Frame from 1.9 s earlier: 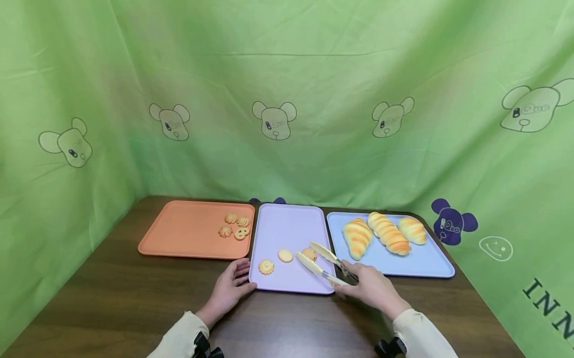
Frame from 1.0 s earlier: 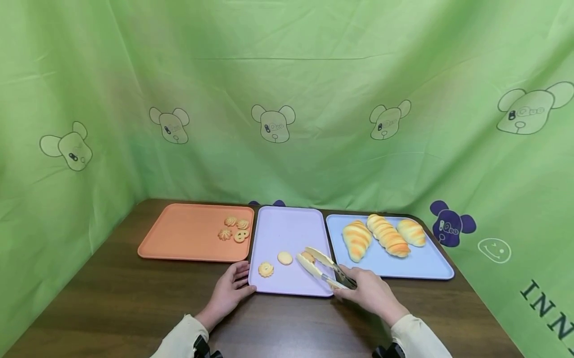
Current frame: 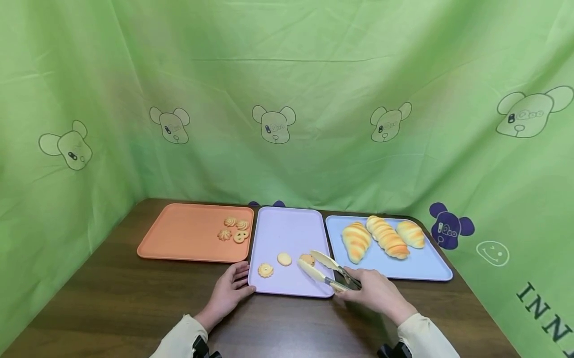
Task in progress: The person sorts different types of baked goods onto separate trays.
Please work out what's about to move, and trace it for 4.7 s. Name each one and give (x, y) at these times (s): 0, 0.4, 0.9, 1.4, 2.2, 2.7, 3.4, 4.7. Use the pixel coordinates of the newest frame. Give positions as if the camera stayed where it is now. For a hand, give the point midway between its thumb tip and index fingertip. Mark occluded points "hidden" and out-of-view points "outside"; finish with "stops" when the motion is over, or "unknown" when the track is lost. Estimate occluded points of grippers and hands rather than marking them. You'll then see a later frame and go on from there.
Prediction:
metal tongs with cream tips: (329, 272) (329, 273) (326, 266) (317, 257) (292, 243) (274, 239) (258, 241) (248, 247)
golden brown swirl cookie: (308, 259) (308, 259) (304, 251) (293, 242) (270, 232) (252, 231) (236, 237) (226, 246)
right hand: (354, 281) (355, 280) (352, 273) (341, 263) (315, 249) (298, 246) (284, 246) (274, 250)

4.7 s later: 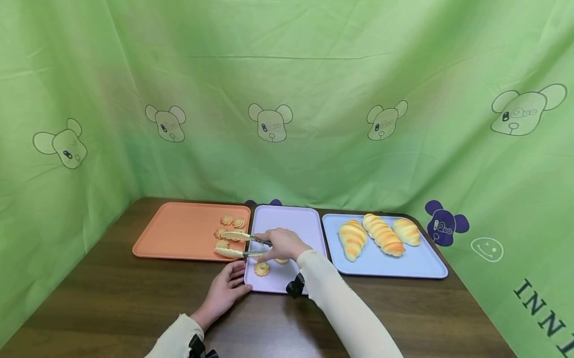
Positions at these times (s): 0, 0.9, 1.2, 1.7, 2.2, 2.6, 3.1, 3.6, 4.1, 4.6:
metal tongs with cream tips: (245, 246) (264, 241) (278, 242) (294, 248) (304, 261) (306, 265) (306, 266) (305, 263) (298, 255) (286, 246)
plain pale round biscuit: (282, 261) (282, 261) (282, 261) (282, 261) (282, 261) (282, 261) (282, 256) (281, 253) (274, 246) (263, 237)
right hand: (271, 248) (292, 248) (305, 247) (320, 255) (331, 267) (333, 270) (332, 271) (332, 269) (323, 261) (311, 251)

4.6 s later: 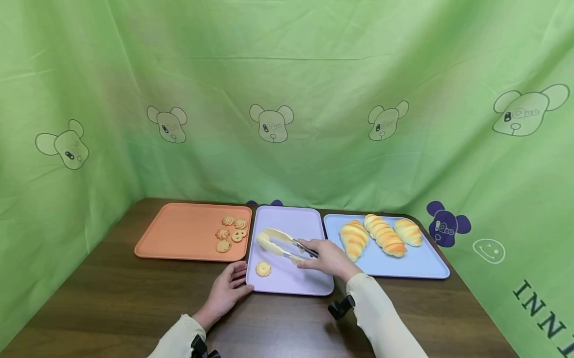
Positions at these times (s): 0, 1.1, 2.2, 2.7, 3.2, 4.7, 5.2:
metal tongs with cream tips: (287, 247) (253, 232) (234, 227) (226, 232) (226, 232) (276, 238) (288, 258)
plain pale round biscuit: (264, 238) (232, 228) (215, 222) (209, 229) stops
right hand: (313, 252) (279, 238) (255, 230) (249, 235) (250, 236) (301, 245) (314, 265)

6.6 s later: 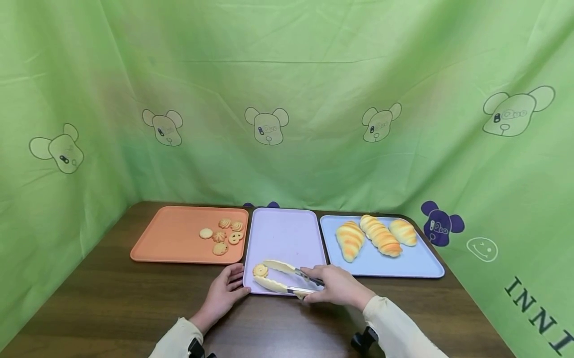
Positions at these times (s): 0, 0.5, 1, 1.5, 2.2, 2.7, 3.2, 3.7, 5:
metal tongs with cream tips: (290, 279) (289, 280) (291, 276) (292, 272) (285, 260) (274, 249) (260, 242) (244, 240) (233, 243)
yellow scalloped swirl cookie: (260, 271) (260, 271) (264, 267) (264, 261) (259, 250) (249, 241) (234, 237) (220, 238) (209, 244)
right hand: (317, 284) (316, 285) (319, 282) (321, 276) (314, 265) (301, 255) (286, 247) (271, 244) (259, 243)

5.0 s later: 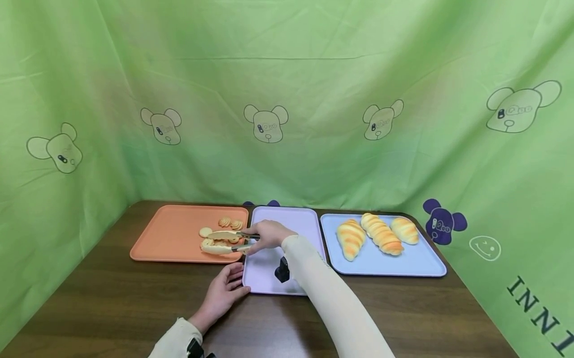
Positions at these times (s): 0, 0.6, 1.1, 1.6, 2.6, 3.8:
metal tongs with cream tips: (232, 243) (234, 240) (233, 239) (250, 234) (302, 272) hidden
right hand: (259, 242) (261, 241) (260, 241) (278, 240) (328, 279) unknown

